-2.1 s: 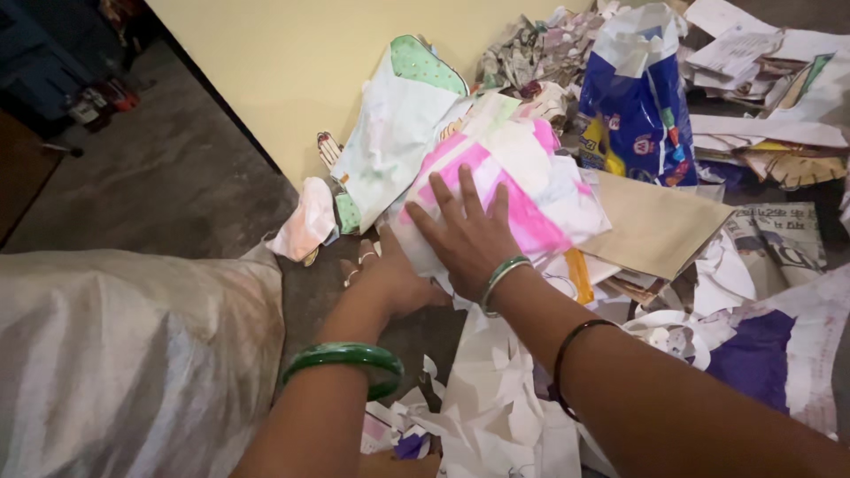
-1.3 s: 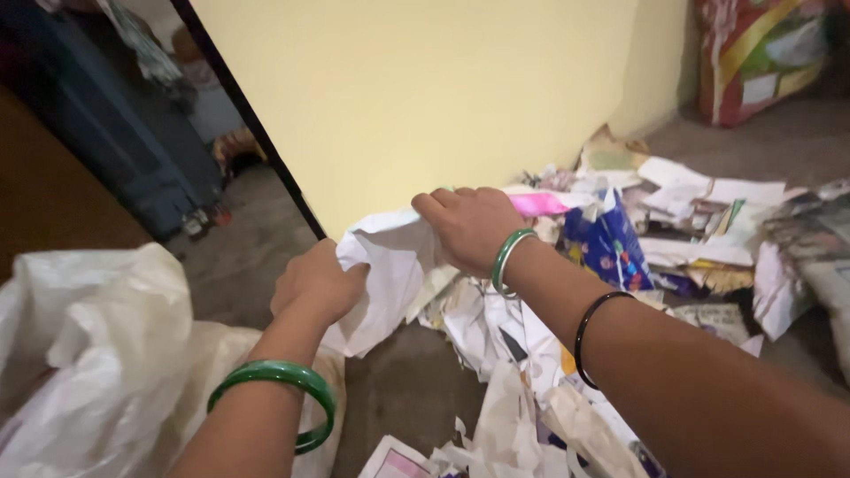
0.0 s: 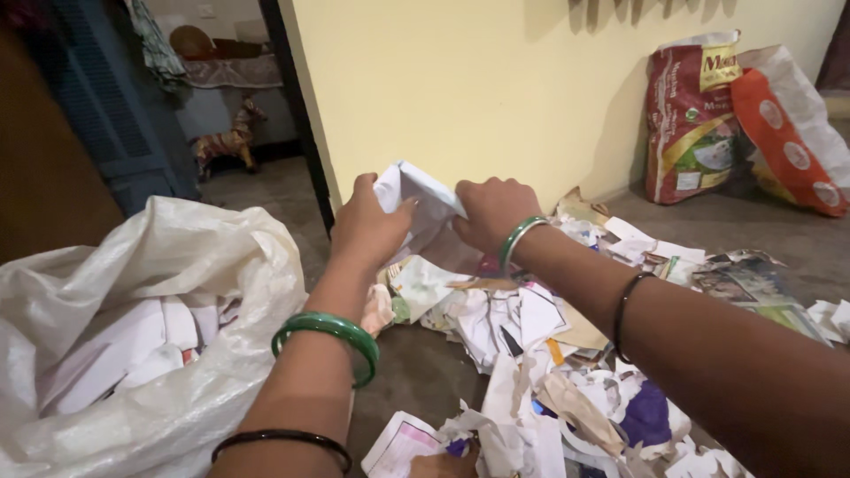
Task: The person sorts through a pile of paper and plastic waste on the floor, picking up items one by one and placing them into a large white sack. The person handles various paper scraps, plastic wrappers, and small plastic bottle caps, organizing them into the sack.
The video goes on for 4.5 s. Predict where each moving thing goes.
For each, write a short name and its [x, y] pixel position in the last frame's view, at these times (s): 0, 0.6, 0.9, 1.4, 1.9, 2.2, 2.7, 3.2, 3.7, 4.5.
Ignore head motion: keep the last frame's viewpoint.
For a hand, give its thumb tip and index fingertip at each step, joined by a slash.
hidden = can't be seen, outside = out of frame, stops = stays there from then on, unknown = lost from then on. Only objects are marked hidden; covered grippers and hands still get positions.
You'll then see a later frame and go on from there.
pink and white painted paper: [432, 223] [437, 238] [433, 251] [401, 252] [432, 266] [449, 267] [386, 229] [373, 210] [370, 209] [394, 215]
left hand: [418, 202]/[372, 175] [431, 215]/[421, 219] [421, 209]/[411, 219] [341, 191]/[372, 200] [376, 201]/[343, 212] [453, 196]/[425, 224] [367, 210]/[375, 218] [343, 201]/[334, 199] [339, 207]/[342, 208] [383, 215]/[373, 211]
right hand: [457, 223]/[471, 209] [467, 211]/[472, 202] [447, 227]/[459, 215] [421, 237]/[425, 220] [433, 250]/[450, 209] [436, 214]/[456, 197] [397, 230]/[389, 215] [459, 194]/[461, 244] [475, 203]/[455, 237] [459, 212]/[452, 205]

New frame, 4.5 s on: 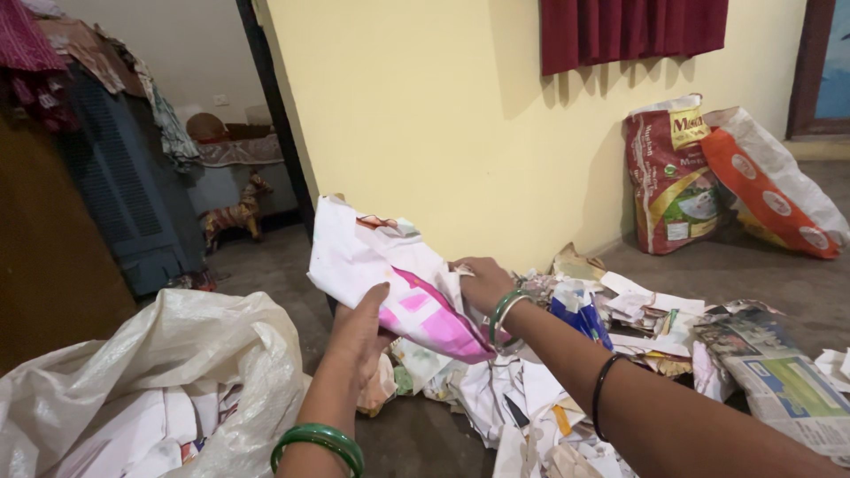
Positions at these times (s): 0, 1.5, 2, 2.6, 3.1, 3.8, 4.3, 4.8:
pink and white painted paper: [396, 283] [419, 298] [416, 295] [355, 271] [335, 253] [364, 265] [413, 280] [393, 302]
left hand: [385, 286]/[375, 280] [400, 286]/[404, 277] [407, 294]/[386, 282] [354, 279]/[291, 294] [347, 276]/[283, 288] [377, 298]/[336, 296] [401, 282]/[395, 283] [394, 316]/[376, 308]
right hand: [457, 277]/[451, 269] [442, 302]/[456, 301] [429, 266]/[448, 261] [421, 336]/[415, 327] [438, 334]/[435, 325] [410, 275]/[414, 256] [409, 285]/[429, 268] [416, 318]/[391, 309]

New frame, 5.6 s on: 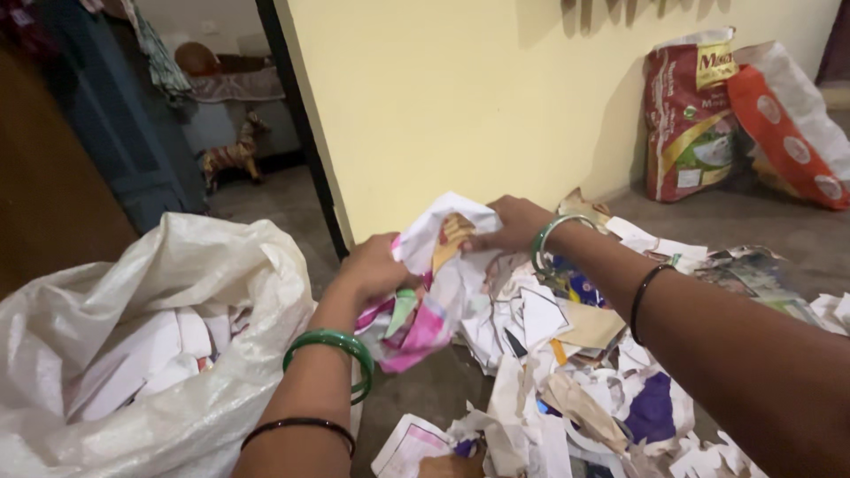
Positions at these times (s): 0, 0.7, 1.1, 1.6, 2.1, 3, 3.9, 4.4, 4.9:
pink and white painted paper: [428, 281] [392, 243] [398, 247] [420, 233] [342, 205] [67, 300] [200, 254] [229, 263] [215, 272]
large white woven sack: [157, 352] [157, 352] [157, 352] [157, 352] [157, 352] [192, 330] [79, 338] [107, 336] [140, 324]
left hand: [417, 283]/[410, 249] [360, 205]/[382, 203] [390, 214]/[378, 208] [418, 223]/[409, 202] [251, 161]/[268, 158] [70, 312]/[64, 294] [23, 312]/[6, 266] [68, 316]/[38, 289] [97, 309]/[57, 285]
right hand: [465, 252]/[478, 231] [390, 249]/[382, 209] [421, 238]/[389, 220] [445, 250]/[446, 222] [372, 216]/[376, 208] [130, 319]/[120, 280] [162, 319]/[164, 303] [225, 330]/[198, 309] [196, 348]/[191, 310]

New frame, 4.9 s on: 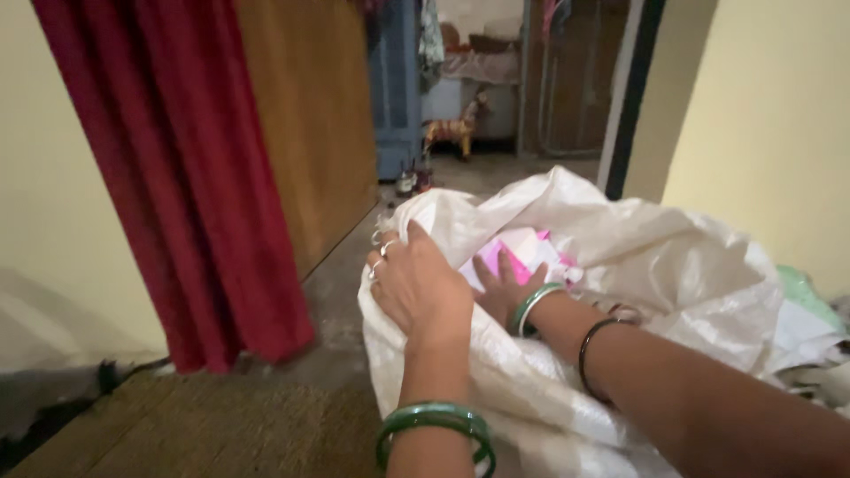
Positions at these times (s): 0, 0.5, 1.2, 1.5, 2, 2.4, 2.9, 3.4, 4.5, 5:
pink and white painted paper: [521, 259] [520, 273] [518, 302] stops
large white woven sack: [571, 325] [585, 396] stops
left hand: [439, 268]/[409, 228] [557, 240]/[519, 207] outside/[761, 263] outside/[825, 342] outside outside outside outside outside outside
right hand: [465, 332]/[457, 285] [538, 287]/[523, 271] outside/[817, 269] outside outside outside outside outside outside outside

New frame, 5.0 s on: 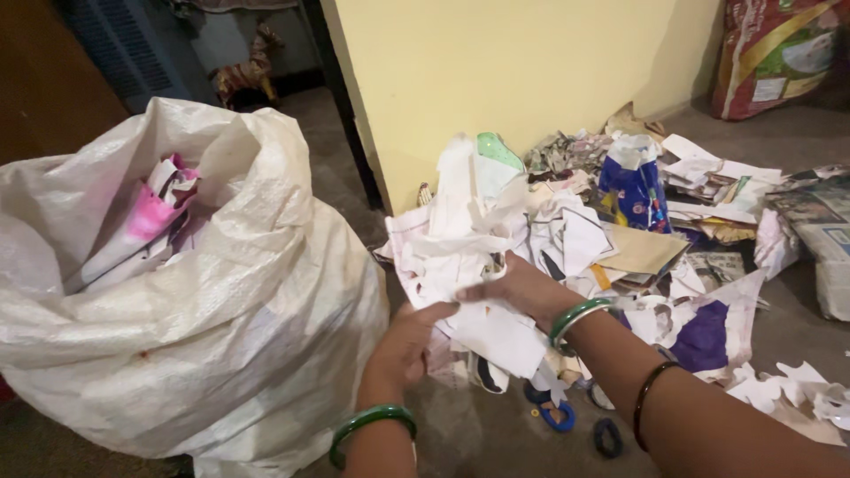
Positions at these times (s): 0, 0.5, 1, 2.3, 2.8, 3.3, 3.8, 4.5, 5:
bunch of torn white paper scraps: [462, 266] [483, 324] [507, 366] [486, 346] [459, 278] [390, 149] outside hidden hidden
small cream paper square: hidden hidden [390, 420] [482, 369] [468, 314] [404, 198] [166, 72] hidden hidden
large white woven sack: [193, 292] [193, 292] [193, 292] [193, 292] [193, 292] [193, 292] [193, 292] [257, 234] [246, 228]
left hand: [455, 305]/[459, 292] [427, 326]/[411, 352] [431, 428]/[413, 426] [477, 363]/[463, 357] [463, 300]/[447, 285] [403, 158]/[389, 174] [161, 244]/[85, 228] [133, 198]/[87, 172] [113, 194]/[78, 172]
right hand: [464, 297]/[474, 266] [487, 336]/[495, 318] [510, 377]/[535, 360] [500, 363]/[503, 356] [482, 270]/[474, 276] [424, 193]/[425, 175] [216, 68]/[214, 34] [238, 215]/[252, 183] [239, 232]/[250, 206]

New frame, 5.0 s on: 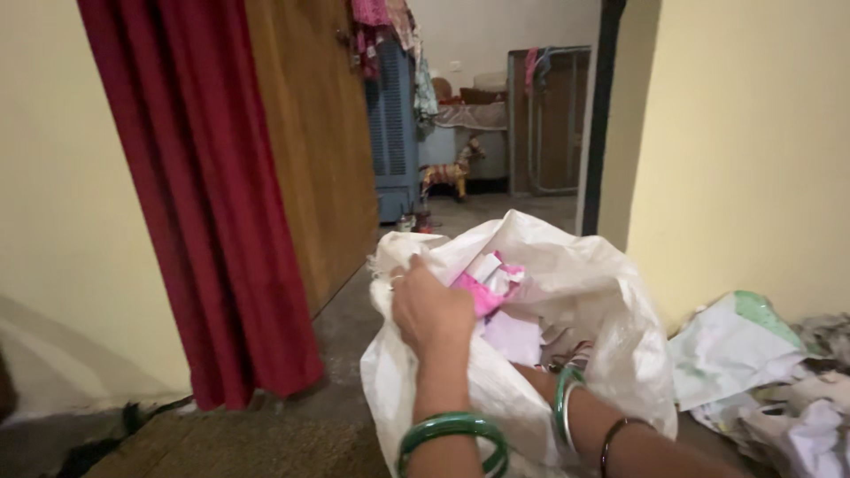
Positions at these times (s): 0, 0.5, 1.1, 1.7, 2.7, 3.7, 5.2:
crumpled white paper with black lines: [804, 438] [804, 438] [804, 438] [804, 438] [804, 438] [833, 475] outside
left hand: [447, 288]/[421, 259] [440, 287]/[413, 261] [490, 272]/[440, 227] [682, 234]/[636, 233] outside/[749, 332] [812, 453]/[709, 420] [778, 274]/[709, 256]
right hand: [493, 344]/[501, 319] [459, 352]/[453, 328] [494, 348]/[481, 330] [638, 239]/[619, 240] outside outside outside/[838, 282]

